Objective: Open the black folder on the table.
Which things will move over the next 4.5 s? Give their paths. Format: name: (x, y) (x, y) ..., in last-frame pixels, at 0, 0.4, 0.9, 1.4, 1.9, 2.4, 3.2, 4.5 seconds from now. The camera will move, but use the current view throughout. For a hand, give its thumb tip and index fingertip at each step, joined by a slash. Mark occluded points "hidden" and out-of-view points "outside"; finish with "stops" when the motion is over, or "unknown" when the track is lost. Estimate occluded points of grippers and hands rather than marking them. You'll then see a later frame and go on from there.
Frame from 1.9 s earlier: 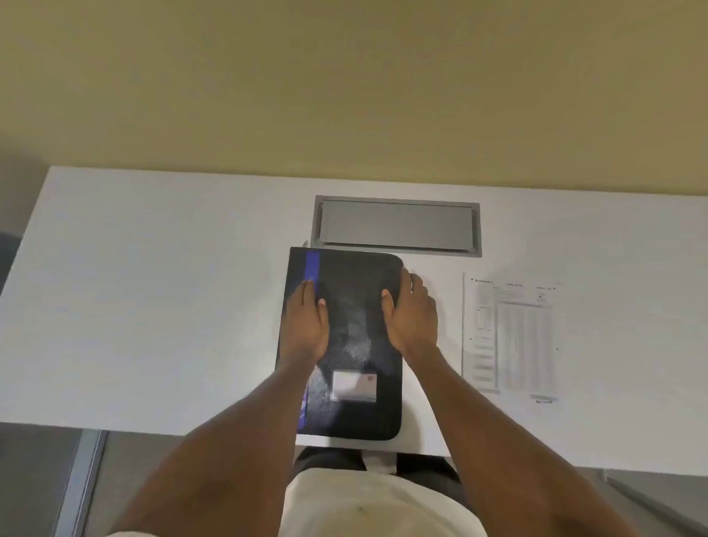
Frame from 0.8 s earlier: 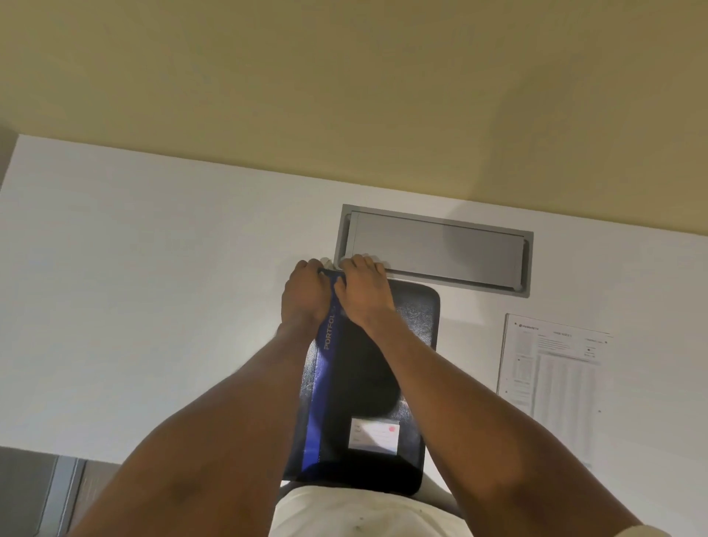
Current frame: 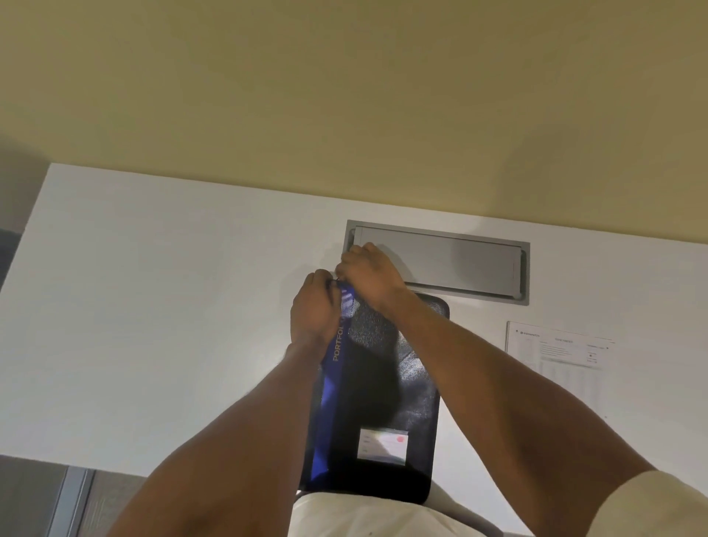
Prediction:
left hand: (329, 283)/(331, 286) (336, 280)/(330, 285) (348, 283)/(330, 285) (349, 284)/(330, 285) (343, 291)/(329, 286) (367, 407)/(361, 362) (383, 503)/(374, 425) (381, 506)/(377, 428)
right hand: (353, 280)/(347, 280) (401, 288)/(390, 285) (453, 301)/(441, 297) (463, 353)/(457, 354) (448, 412)/(447, 409) (456, 394)/(447, 398) (451, 427)/(446, 425) outside

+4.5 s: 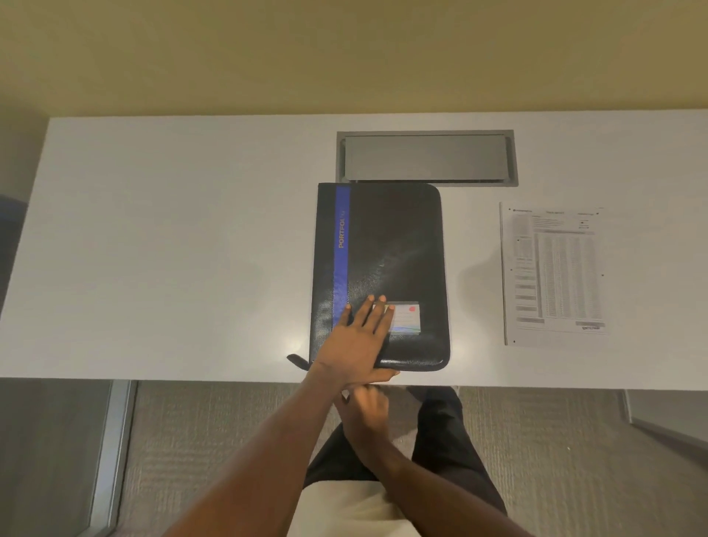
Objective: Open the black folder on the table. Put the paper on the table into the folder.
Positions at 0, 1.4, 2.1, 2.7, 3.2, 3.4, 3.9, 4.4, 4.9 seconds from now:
black zippered portfolio folder: (379, 275) (372, 270) (310, 280) (309, 279) (308, 280) (309, 280) stops
left hand: (399, 368)/(387, 307) (429, 237)/(408, 196) (212, 216)/(202, 173) (215, 269)/(193, 245) (233, 289)/(216, 275) (246, 288)/(214, 271) (356, 266)/(321, 239) (520, 268)/(488, 240) (544, 272)/(510, 254)
right hand: (325, 419)/(340, 408) (424, 290)/(416, 270) (389, 317)/(389, 276) (393, 318)/(390, 276) (393, 319)/(389, 276) (399, 319)/(390, 277) (462, 282)/(471, 239) (592, 280)/(604, 251) (611, 286)/(617, 268)

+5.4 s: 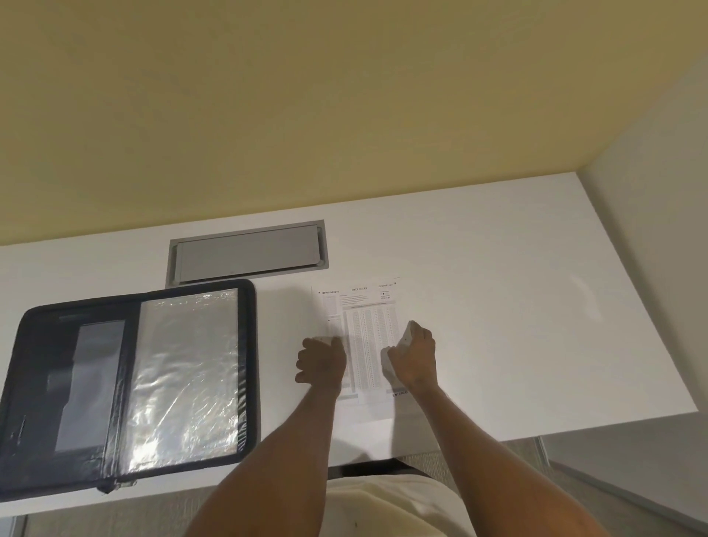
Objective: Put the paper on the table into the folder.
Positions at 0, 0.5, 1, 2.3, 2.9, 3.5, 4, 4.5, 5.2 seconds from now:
printed white paper sheets: (364, 348) (362, 350) (354, 327) (357, 334) (316, 342) (242, 334) (231, 314) (228, 301) (178, 224)
left hand: (335, 341)/(316, 349) (322, 349)/(326, 341) (300, 325)/(309, 316) (328, 343)/(325, 322) (289, 350)/(294, 328) (146, 337)/(150, 332) (144, 302)/(154, 296) (143, 307)/(147, 306) (165, 314)/(174, 305)
right hand: (393, 353)/(405, 341) (396, 355)/(404, 344) (379, 309)/(375, 297) (378, 341)/(377, 329) (347, 336)/(343, 323) (258, 329)/(261, 317) (247, 312)/(247, 316) (241, 300)/(240, 299) (195, 226)/(199, 225)

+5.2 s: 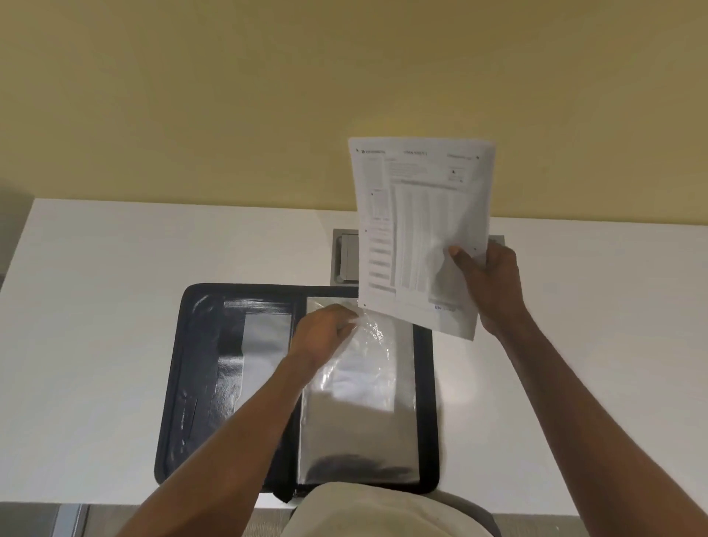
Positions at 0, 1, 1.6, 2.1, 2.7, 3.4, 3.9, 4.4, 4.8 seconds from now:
printed white paper sheets: (419, 236) (357, 249) (343, 249) (345, 251) (348, 253) (356, 257) (355, 258) (359, 284) (358, 282)
left hand: (353, 322)/(358, 312) (399, 330)/(395, 340) (400, 332)/(404, 335) (407, 358)/(405, 345) (398, 337)/(402, 330) (405, 317)/(404, 323) (408, 314)/(412, 322) (410, 314)/(418, 312) (413, 307)/(417, 314)
right hand: (454, 247)/(452, 245) (385, 248)/(384, 237) (368, 246)/(368, 235) (367, 248)/(368, 235) (370, 250)/(371, 242) (379, 253)/(378, 245) (377, 255)/(377, 248) (383, 289)/(383, 290) (397, 261)/(393, 260)

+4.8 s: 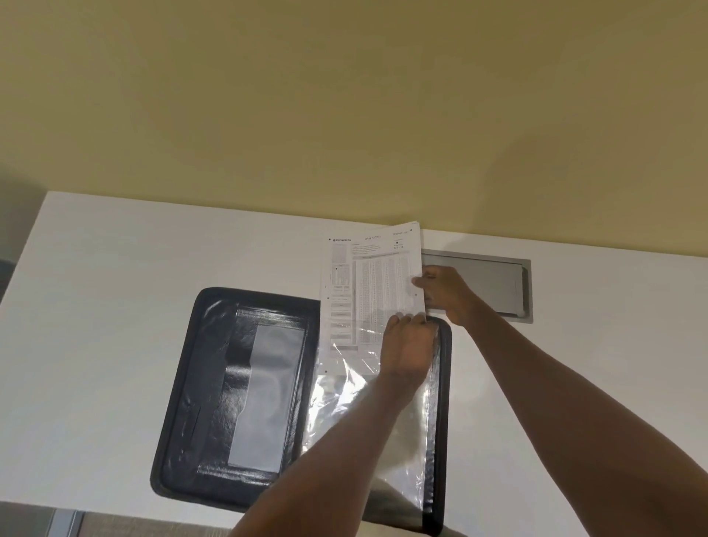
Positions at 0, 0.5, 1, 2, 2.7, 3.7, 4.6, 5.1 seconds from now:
black zippered portfolio folder: (305, 403) (305, 403) (305, 403) (305, 403) (305, 403) (305, 403) (305, 403) (346, 415)
printed white paper sheets: (371, 301) (371, 331) (368, 354) (367, 398) (396, 449) stops
left hand: (428, 335)/(431, 343) (429, 325)/(435, 326) (429, 333)/(431, 331) (426, 342)/(432, 336) (382, 329)/(384, 324) (266, 365)/(257, 332) (205, 383)/(180, 371) (225, 383)/(212, 378)
right hand: (414, 283)/(409, 280) (416, 308)/(418, 307) (424, 305)/(423, 300) (405, 291)/(410, 326) (404, 322)/(419, 342) (363, 443)/(382, 402) (405, 468)/(432, 425) (440, 476)/(464, 430)

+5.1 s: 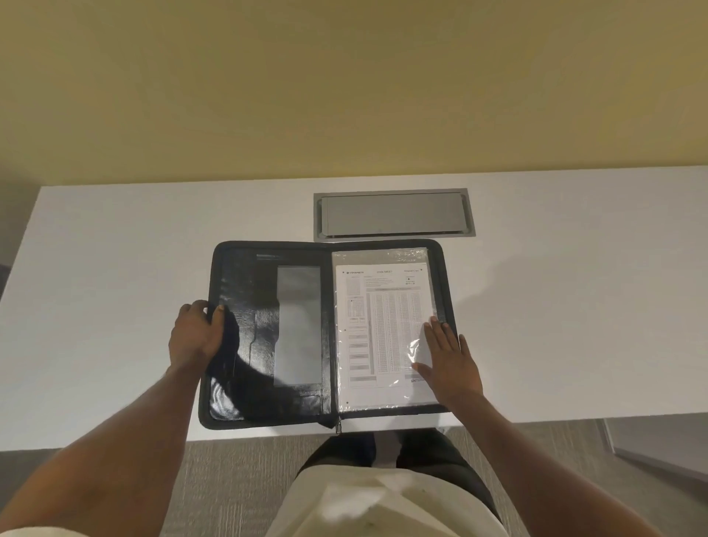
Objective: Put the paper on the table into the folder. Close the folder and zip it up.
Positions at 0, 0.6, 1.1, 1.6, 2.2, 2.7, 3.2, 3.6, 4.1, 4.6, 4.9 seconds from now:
black zippered portfolio folder: (330, 332) (334, 332) (357, 331) (401, 324) stops
left hand: (219, 307)/(208, 310) (210, 275)/(217, 282) (282, 247)/(287, 280) (363, 298)/(360, 266) (404, 324)/(390, 291) (406, 323)/(391, 292) (396, 331)/(384, 297) (362, 367)/(351, 337) (343, 433)/(340, 424) (341, 426)/(344, 426) (342, 427)/(350, 430)
right hand: (414, 361)/(429, 321) (410, 345)/(424, 312) (295, 314)/(322, 260) (374, 318)/(377, 262) (442, 320)/(455, 288) (428, 333)/(448, 296) (426, 333)/(446, 297) (375, 375)/(378, 346) (356, 435)/(357, 427) (344, 429)/(344, 432) (349, 430)/(348, 441)

